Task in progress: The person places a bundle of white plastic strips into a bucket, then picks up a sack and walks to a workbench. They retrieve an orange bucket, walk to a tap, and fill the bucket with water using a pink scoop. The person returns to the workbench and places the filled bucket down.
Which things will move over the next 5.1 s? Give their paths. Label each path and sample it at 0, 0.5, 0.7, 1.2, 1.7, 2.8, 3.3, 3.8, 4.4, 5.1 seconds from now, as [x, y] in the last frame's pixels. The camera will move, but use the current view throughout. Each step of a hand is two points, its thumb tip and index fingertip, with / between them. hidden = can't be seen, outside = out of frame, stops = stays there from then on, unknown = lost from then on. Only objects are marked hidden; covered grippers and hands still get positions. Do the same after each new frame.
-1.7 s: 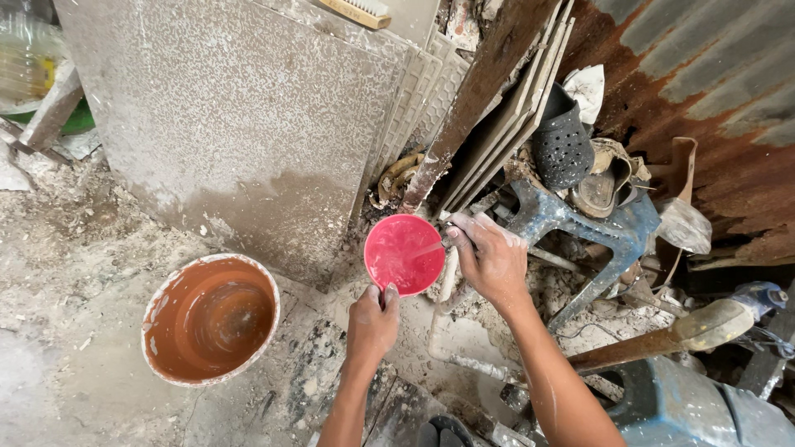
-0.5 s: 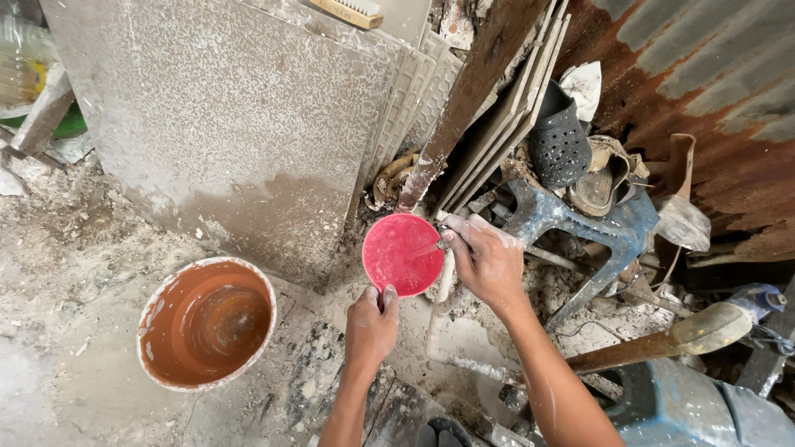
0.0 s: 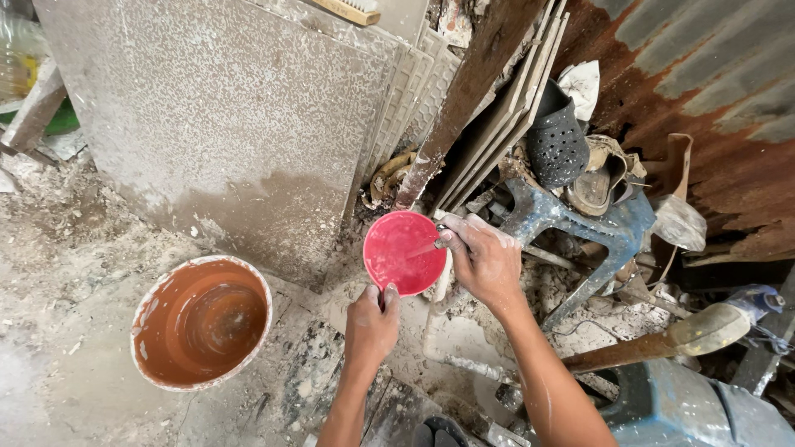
pink plastic scoop: [404, 253] [408, 254] [408, 253] [409, 255] [406, 258] [238, 313] [227, 327] [217, 337] [155, 359] [198, 298]
left hand: [390, 291]/[394, 308] [393, 292]/[394, 305] [394, 293]/[394, 306] [392, 287]/[393, 304] [388, 293]/[386, 308] [244, 352]/[259, 368] [245, 362]/[253, 376] [247, 361]/[241, 378] [200, 373]/[191, 385] [231, 337]/[218, 326]
right hand: [443, 233]/[444, 219] [444, 236]/[444, 225] [443, 237]/[444, 225] [445, 244]/[445, 229] [467, 264]/[463, 269] [321, 295]/[317, 293] [297, 318]/[296, 313] [309, 316]/[308, 316] [315, 316]/[313, 319] [405, 303]/[391, 296]

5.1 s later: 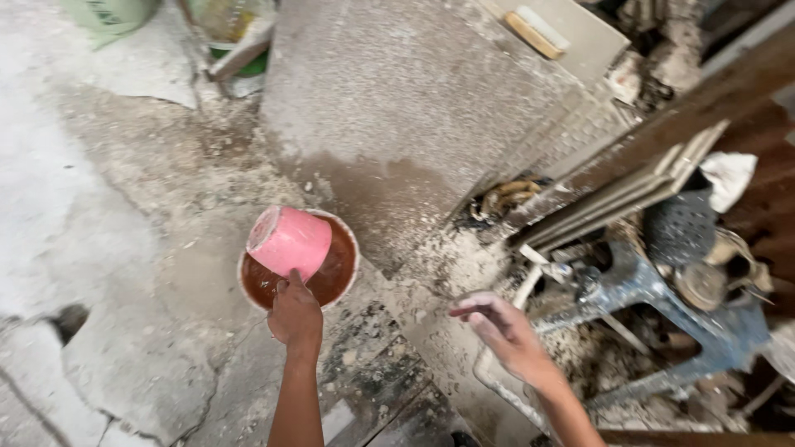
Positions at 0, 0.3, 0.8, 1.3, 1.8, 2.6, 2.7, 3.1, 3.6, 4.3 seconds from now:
pink plastic scoop: [289, 242] [369, 235] [481, 279] [493, 279] [485, 273] [484, 274] [483, 274] stops
left hand: [302, 285]/[294, 272] [375, 278]/[362, 279] [459, 318]/[450, 322] [473, 322]/[464, 320] [464, 314]/[459, 321] [460, 310]/[455, 323] stops
right hand: [470, 319]/[457, 306] [602, 358]/[590, 347] [559, 282]/[562, 268] [545, 262]/[553, 255] stops

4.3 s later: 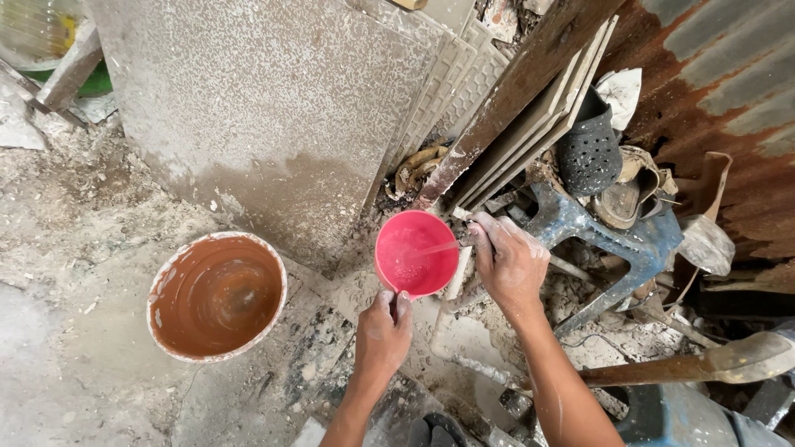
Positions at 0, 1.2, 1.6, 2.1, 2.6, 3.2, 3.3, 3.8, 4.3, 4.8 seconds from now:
pink plastic scoop: [416, 253] [415, 256] [408, 252] [302, 256] [168, 315] [173, 296] [175, 287] [396, 240] [436, 255] [426, 247]
left hand: [403, 297]/[402, 307] [402, 299]/[405, 312] [399, 303]/[400, 313] [310, 301]/[300, 307] [209, 343]/[196, 349] [222, 338]/[203, 330] [225, 332]/[206, 322] [387, 295]/[382, 295] [430, 301]/[419, 300] [413, 293]/[407, 294]
right hand: [472, 224]/[478, 217] [502, 264]/[490, 262] [509, 267]/[495, 266] [520, 311]/[491, 310] [358, 313]/[357, 325] [374, 304]/[372, 313] [382, 305]/[376, 309] [522, 267]/[507, 245] [469, 227]/[489, 219] [476, 225]/[482, 221]

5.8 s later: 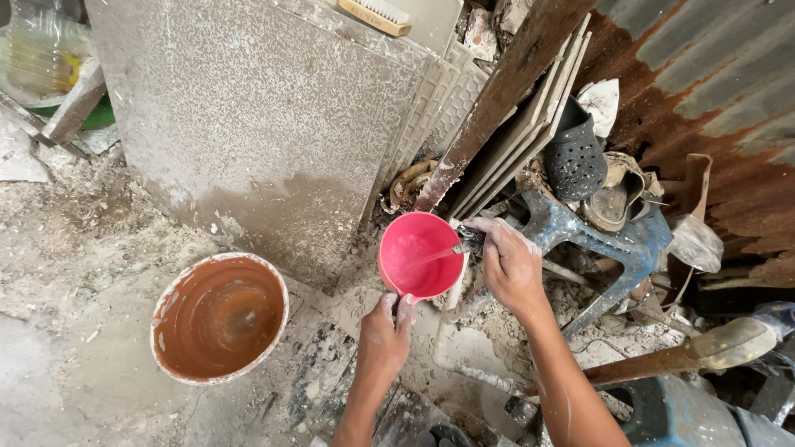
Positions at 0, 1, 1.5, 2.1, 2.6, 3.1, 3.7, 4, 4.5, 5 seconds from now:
pink plastic scoop: [421, 255] [423, 264] [425, 265] [420, 266] [418, 266] [414, 265] stops
left hand: [407, 301]/[407, 312] [409, 306]/[408, 321] [412, 307]/[409, 320] [412, 310]/[407, 321] [409, 312]/[404, 322] [406, 315]/[401, 324] [400, 308]/[401, 323] [400, 309]/[401, 323] [403, 312]/[404, 327] [403, 316]/[402, 330]

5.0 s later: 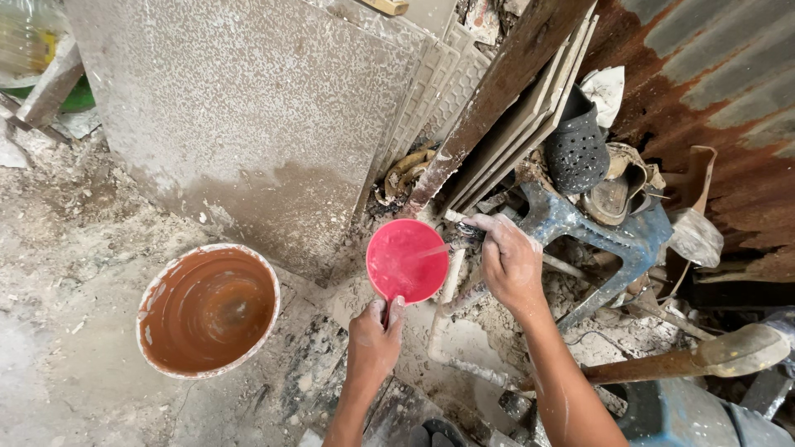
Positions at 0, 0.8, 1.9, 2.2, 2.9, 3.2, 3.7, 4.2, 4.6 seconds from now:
right hand: [495, 238]/[476, 218] [495, 237]/[475, 217] [494, 236]/[474, 217] [494, 237]/[475, 217] [495, 238]/[474, 220] [496, 238]/[474, 220] [497, 237]/[475, 222] [497, 242]/[469, 236] [509, 252]/[495, 269]

